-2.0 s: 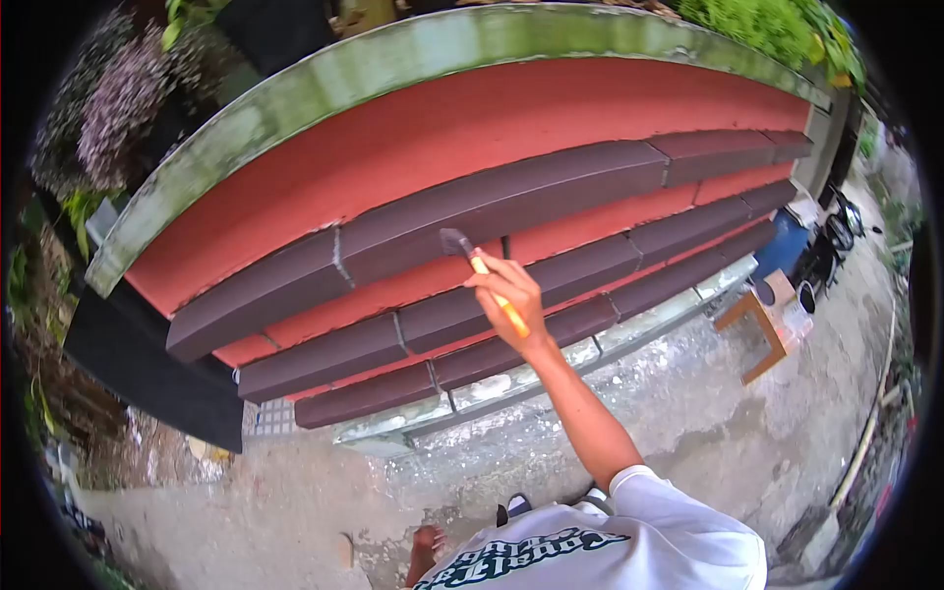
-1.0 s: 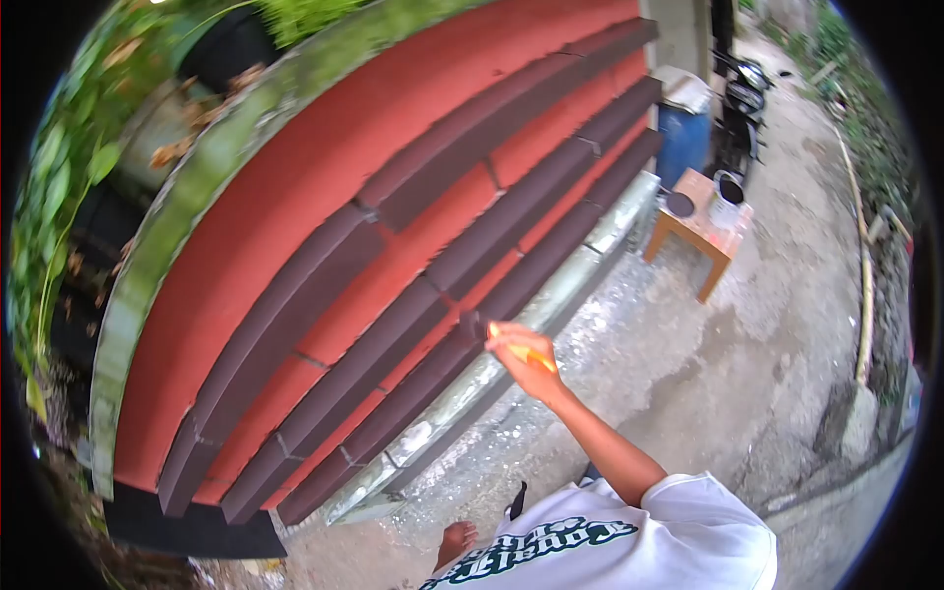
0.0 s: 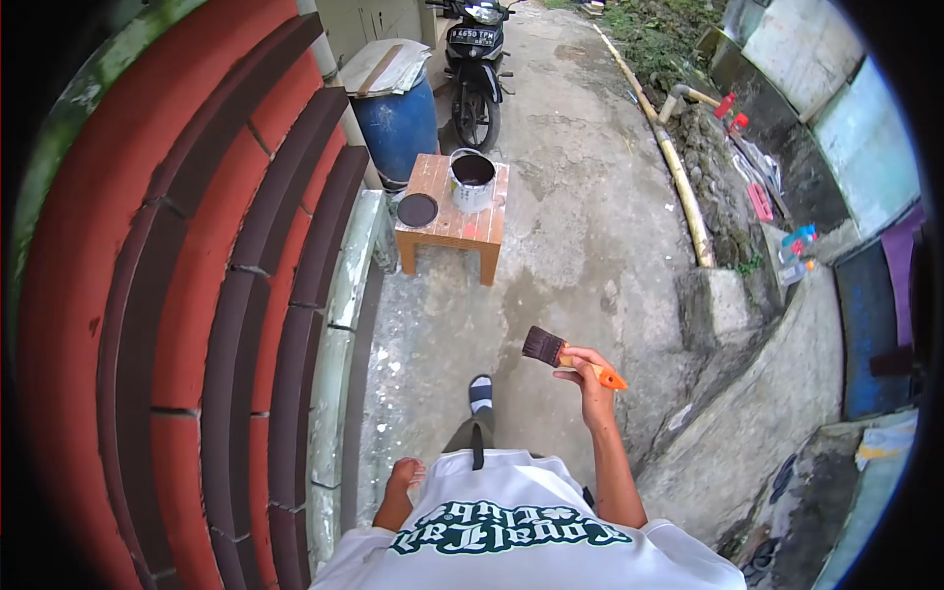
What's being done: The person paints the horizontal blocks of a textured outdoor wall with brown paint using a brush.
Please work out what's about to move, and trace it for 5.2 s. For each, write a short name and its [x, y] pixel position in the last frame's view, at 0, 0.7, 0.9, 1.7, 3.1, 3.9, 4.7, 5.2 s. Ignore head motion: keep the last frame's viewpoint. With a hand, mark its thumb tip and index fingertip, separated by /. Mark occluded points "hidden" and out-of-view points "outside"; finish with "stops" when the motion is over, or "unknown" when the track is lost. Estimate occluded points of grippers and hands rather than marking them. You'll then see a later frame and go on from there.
paintbrush with orange-tipped handle: [569, 358] [544, 170] [523, 147] [473, 175] [467, 84] [304, 314] hidden hidden
left hand: [416, 464]/[421, 463] [414, 351]/[417, 354] [426, 351]/[431, 354] [444, 370]/[449, 375] [440, 355]/[444, 351] [587, 449]/[584, 443] [540, 567]/[536, 562] outside
right hand: [579, 359]/[566, 353] [549, 167]/[540, 167] [526, 144]/[518, 144] [471, 174]/[473, 174] [477, 79]/[466, 79] [311, 291]/[288, 300] unknown

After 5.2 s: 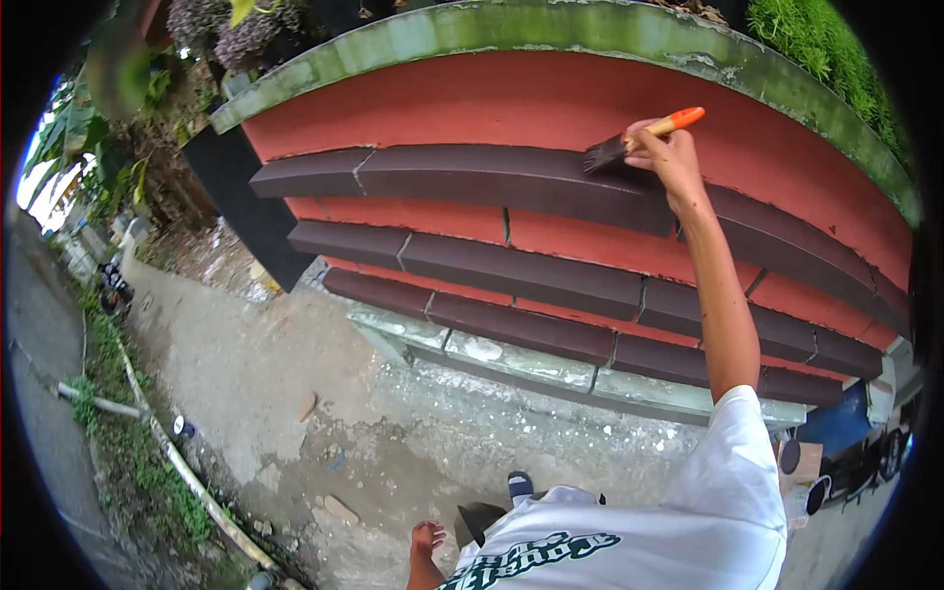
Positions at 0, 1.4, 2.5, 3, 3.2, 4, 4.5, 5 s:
paintbrush with orange-tipped handle: [639, 140] [583, 124] [634, 123] [571, 108] [621, 122] [627, 121] [522, 104] [583, 110]
left hand: [431, 525]/[438, 524] [387, 432]/[391, 435] [404, 423]/[409, 424] [412, 431]/[416, 430] [419, 435]/[425, 433] [442, 437]/[447, 437] [421, 424]/[428, 429] [389, 403]/[396, 405]
right hand: [637, 129]/[632, 130] [575, 124]/[582, 130] [626, 126]/[636, 134] [567, 115]/[581, 116] [612, 123]/[616, 129] [622, 127]/[636, 127] [513, 106]/[521, 116] [572, 110]/[592, 110]

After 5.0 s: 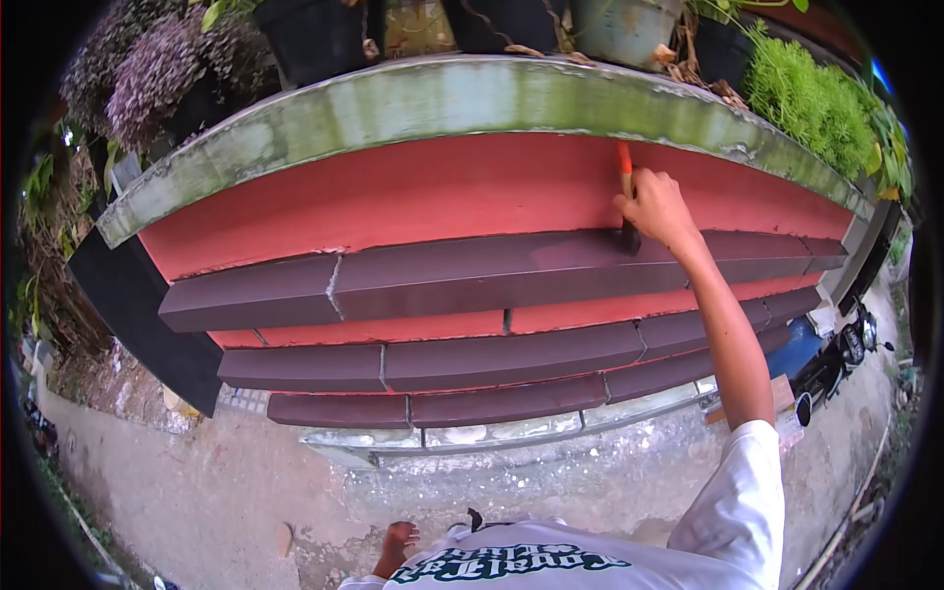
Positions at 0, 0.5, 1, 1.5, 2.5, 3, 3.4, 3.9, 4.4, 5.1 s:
paintbrush with orange-tipped handle: [627, 193] [496, 201] [536, 213] [551, 218] [551, 199] [553, 199] [440, 202] [543, 197] [373, 215] [436, 220]
left hand: [412, 526]/[418, 524] [391, 525]/[397, 527] [372, 524]/[377, 526] [374, 526]/[378, 528] [385, 534]/[390, 537] [399, 542]/[403, 542] [408, 544]/[414, 544] [409, 553]/[416, 555] [368, 517]/[374, 518] [343, 513]/[348, 514]
right hand: [617, 194]/[633, 192] [486, 201]/[496, 206] [533, 220]/[548, 217] [543, 215]/[548, 221] [545, 197]/[556, 204] [552, 203]/[561, 195] [434, 212]/[447, 213] [538, 197]/[556, 194] [370, 231]/[384, 227] [430, 227]/[445, 224]

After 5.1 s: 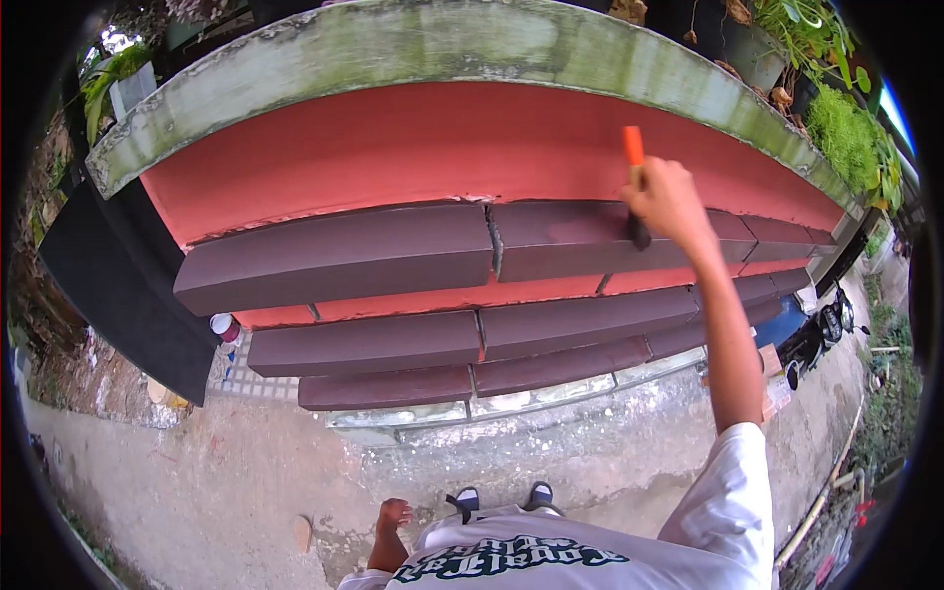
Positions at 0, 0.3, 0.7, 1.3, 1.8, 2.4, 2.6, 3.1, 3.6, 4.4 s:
paintbrush with orange-tipped handle: [636, 184] [530, 164] [630, 176] [554, 171] [581, 166] [572, 160] [542, 166] [549, 168] [597, 175] [640, 178]
right hand: [629, 189]/[642, 189] [523, 174]/[536, 177] [616, 178]/[629, 186] [542, 175]/[554, 186] [571, 161]/[580, 170] [565, 153]/[572, 168] [537, 165]/[539, 174] [543, 161]/[542, 174] [593, 173]/[596, 185] [634, 182]/[647, 185]

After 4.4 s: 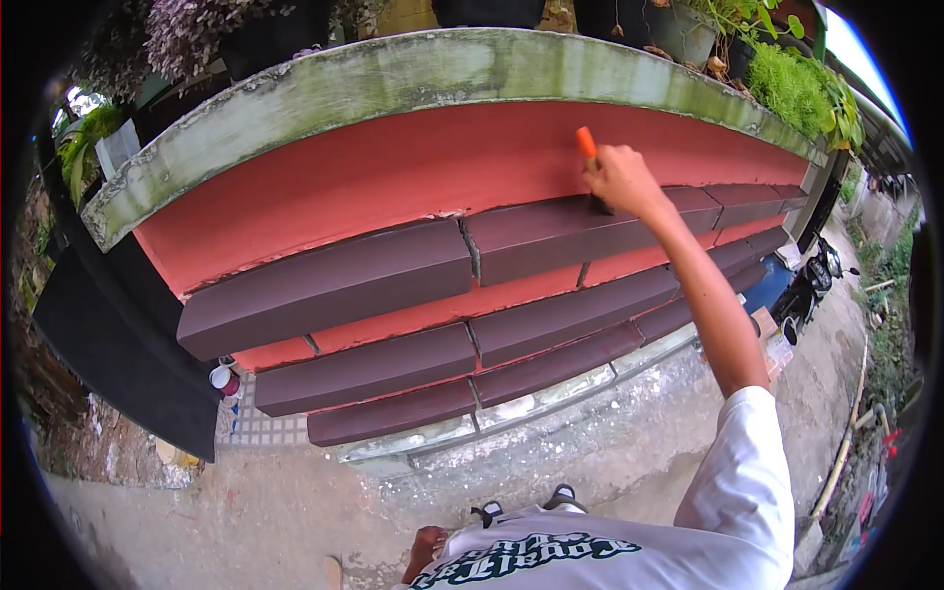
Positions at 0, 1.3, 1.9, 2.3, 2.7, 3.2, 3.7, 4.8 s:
paintbrush with orange-tipped handle: [593, 168] [518, 174] [506, 172] [535, 173] [622, 168] [691, 167] [724, 167] [667, 165]
left hand: [442, 531]/[446, 529] [442, 524]/[444, 521] [438, 532]/[443, 533] [435, 522]/[437, 524] [449, 516]/[450, 517] [491, 510]/[492, 512] [525, 502]/[526, 504] [491, 508]/[494, 510]
right hand: [588, 173]/[601, 173] [505, 181]/[512, 192] [501, 180]/[518, 180] [529, 171]/[531, 178] [617, 165]/[620, 171] [688, 165]/[688, 168] [721, 167]/[724, 171] [664, 168]/[671, 172]

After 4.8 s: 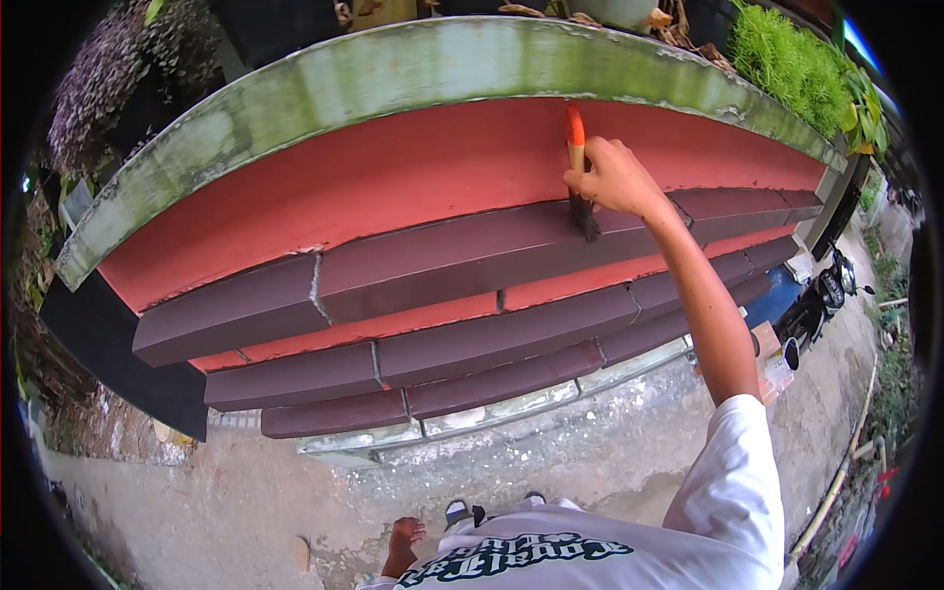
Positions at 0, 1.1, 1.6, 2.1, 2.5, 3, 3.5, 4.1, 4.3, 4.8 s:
paintbrush with orange-tipped handle: [578, 171] [290, 245] [378, 334] [531, 300] [649, 273] [706, 265] [599, 297] [366, 369] [323, 379] [453, 335]
left hand: [417, 518]/[421, 519] [369, 528]/[374, 530] [367, 524]/[372, 526] [389, 523]/[395, 524] [419, 513]/[423, 512] [442, 522]/[445, 522] [404, 529]/[409, 530] [369, 548]/[374, 549] [365, 547]/[369, 549] [365, 539]/[371, 540]
right hand: [571, 175]/[586, 180] [272, 253]/[294, 255] [368, 332]/[370, 324] [523, 296]/[532, 290] [645, 272]/[654, 263] [703, 261]/[708, 257] [595, 293]/[603, 289] [359, 366]/[365, 367] [318, 382]/[322, 380] [447, 338]/[456, 331]

